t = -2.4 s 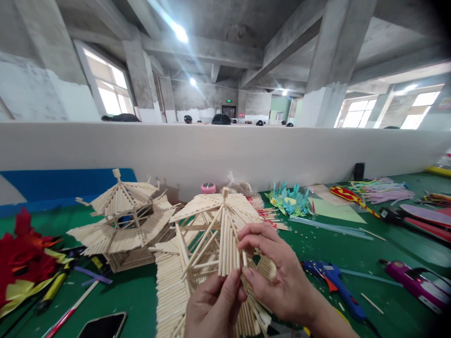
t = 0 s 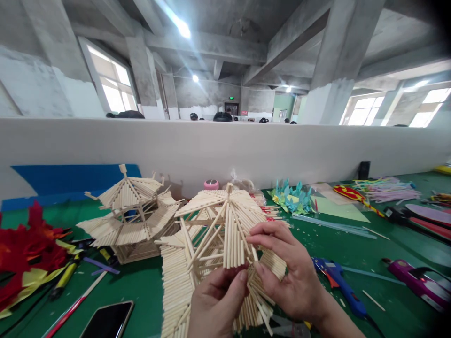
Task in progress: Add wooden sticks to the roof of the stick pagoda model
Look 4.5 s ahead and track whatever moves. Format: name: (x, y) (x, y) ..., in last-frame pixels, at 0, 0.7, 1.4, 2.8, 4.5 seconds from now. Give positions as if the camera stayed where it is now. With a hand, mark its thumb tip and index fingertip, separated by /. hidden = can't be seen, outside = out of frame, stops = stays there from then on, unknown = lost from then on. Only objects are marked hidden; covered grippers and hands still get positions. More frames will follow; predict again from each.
left hand: (253, 271)/(246, 268) (249, 268)/(245, 277) (249, 271)/(252, 293) unknown
right hand: (259, 266)/(248, 245) (253, 267)/(243, 248) (257, 270)/(242, 244) (251, 266)/(243, 241) outside/(290, 335)

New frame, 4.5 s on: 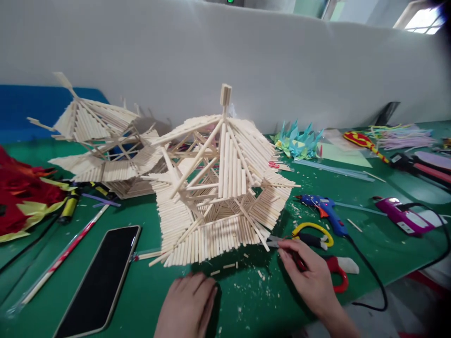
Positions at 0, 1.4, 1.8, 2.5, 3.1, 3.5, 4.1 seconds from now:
short wooden stick: hidden (261, 202) (245, 186) (243, 186) (247, 183) stops
left hand: (211, 291)/(216, 286) (258, 217)/(255, 216) (239, 205)/(251, 207) (253, 197)/(243, 202) (256, 191)/(244, 201) (256, 193)/(246, 201) (258, 195)/(246, 200)
right hand: (283, 253)/(278, 248) (268, 213)/(260, 193) (258, 193)/(248, 174) (261, 193)/(247, 174) (270, 193)/(250, 170) (271, 194)/(250, 179) (271, 194)/(250, 176)

